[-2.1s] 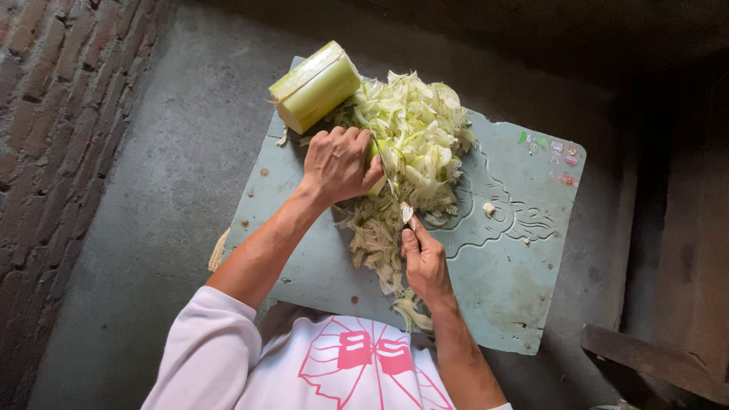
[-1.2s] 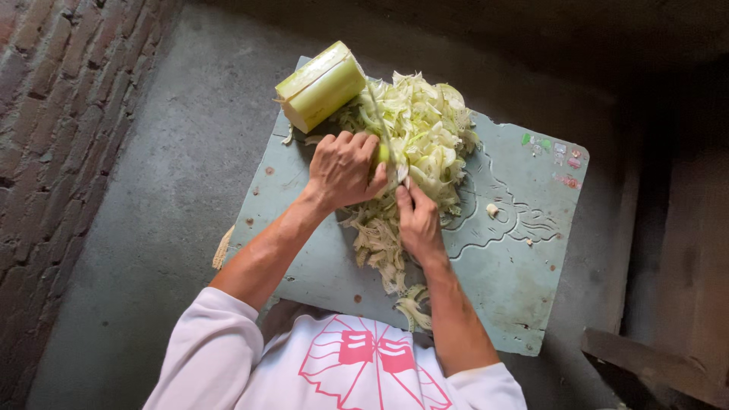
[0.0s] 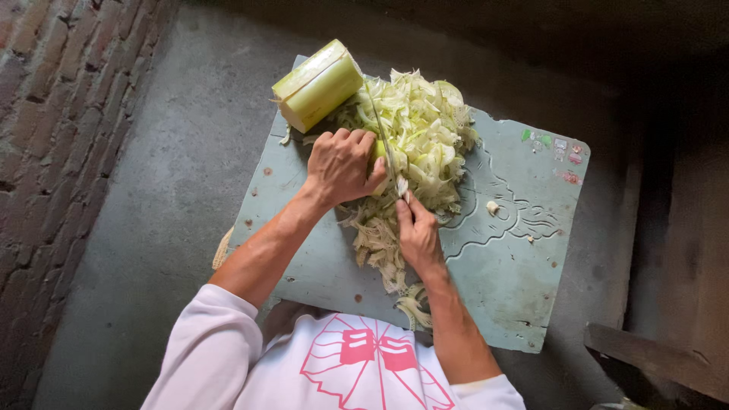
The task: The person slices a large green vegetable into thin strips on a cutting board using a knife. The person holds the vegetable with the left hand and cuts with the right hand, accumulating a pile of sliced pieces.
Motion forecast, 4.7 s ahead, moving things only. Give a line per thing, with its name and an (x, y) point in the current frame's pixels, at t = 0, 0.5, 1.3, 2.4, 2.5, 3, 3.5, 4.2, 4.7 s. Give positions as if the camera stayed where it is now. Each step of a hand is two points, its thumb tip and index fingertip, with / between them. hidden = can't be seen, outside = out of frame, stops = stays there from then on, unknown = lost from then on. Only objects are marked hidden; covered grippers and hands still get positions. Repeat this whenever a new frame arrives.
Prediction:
kitchen knife: (387, 153) (396, 184) (390, 140) (399, 198) (397, 193) (385, 147) (395, 190) (391, 172) (404, 207)
small green vegetable piece: (366, 161) (366, 160) (372, 163) (373, 169) (373, 168) (375, 170) stops
left hand: (378, 159)/(363, 150) (379, 160)/(361, 152) (381, 182)/(371, 143) (384, 193)/(370, 155) (384, 192)/(371, 155) (386, 194)/(375, 147) (388, 214)/(373, 147) (388, 196)/(371, 144) (388, 198)/(371, 147)
right hand: (400, 200)/(401, 186) (405, 225)/(401, 214) (404, 183)/(392, 177) (411, 247)/(412, 223) (409, 239)/(410, 217) (401, 190)/(400, 172) (406, 230)/(405, 205) (403, 206)/(401, 183) (417, 245)/(417, 221)

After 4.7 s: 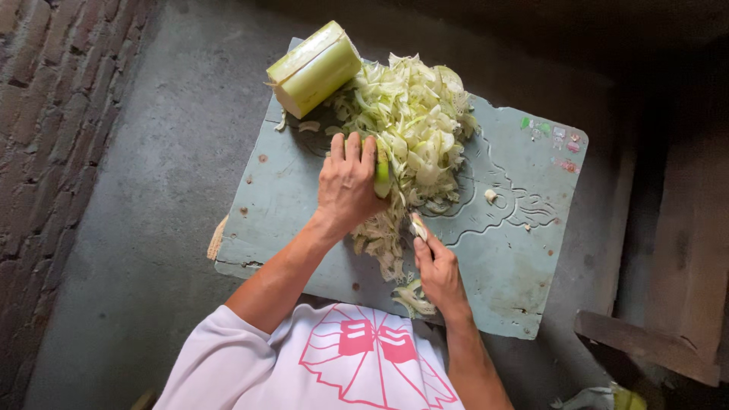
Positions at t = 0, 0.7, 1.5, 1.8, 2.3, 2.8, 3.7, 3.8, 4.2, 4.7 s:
kitchen knife: (403, 200) (387, 147) (395, 191) (385, 163) (398, 184) (385, 157) (392, 170) (383, 152) (401, 176) (403, 203)
left hand: (387, 192)/(370, 139) (386, 195)/(369, 138) (382, 199)/(366, 141) (382, 196)/(366, 136) (383, 198)/(368, 136) (382, 198)/(368, 138) (382, 196)/(367, 137) (379, 194)/(368, 138) (391, 206)/(372, 140) (388, 196)/(361, 136)
right hand: (416, 239)/(416, 215) (401, 177)/(397, 162) (414, 233)/(413, 208) (404, 197)/(401, 175) (413, 220)/(410, 199) (404, 188)/(400, 172) (408, 202)/(405, 189) (401, 184)/(400, 168) (411, 218)/(411, 199) (425, 242)/(421, 223)

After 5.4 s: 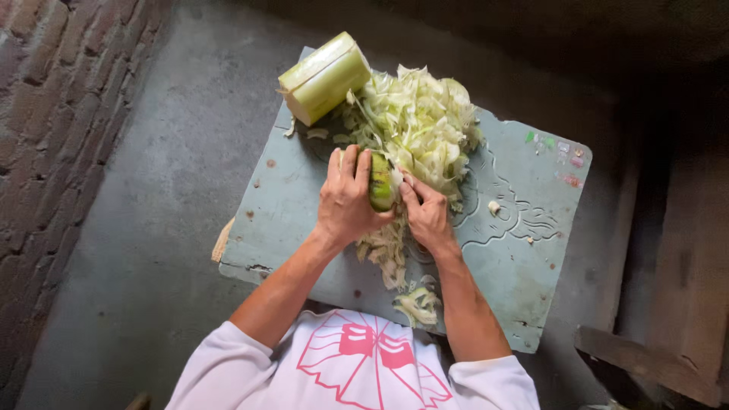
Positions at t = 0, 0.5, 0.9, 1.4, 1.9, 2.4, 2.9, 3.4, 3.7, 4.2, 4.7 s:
kitchen knife: (385, 156) (408, 212) (408, 218) (413, 225) (396, 193) (401, 199) (386, 161) (401, 203) (403, 212) (397, 186) (399, 197)
left hand: (391, 201)/(366, 148) (391, 206)/(365, 147) (391, 206)/(364, 146) (384, 185)/(369, 146) (384, 188)/(368, 150) (384, 187)/(368, 151) (385, 189)/(369, 151) (383, 184)/(367, 161) (384, 182)/(372, 158) (383, 181)/(372, 159) (388, 186)/(376, 162)
right hand: (403, 182)/(399, 166) (423, 248)/(420, 226) (427, 256)/(423, 236) (432, 267)/(427, 246) (412, 222)/(409, 202) (419, 233)/(415, 212) (409, 199)/(406, 183) (414, 240)/(411, 217) (417, 253)/(416, 231) (405, 220)/(404, 201) (406, 230)/(406, 209)

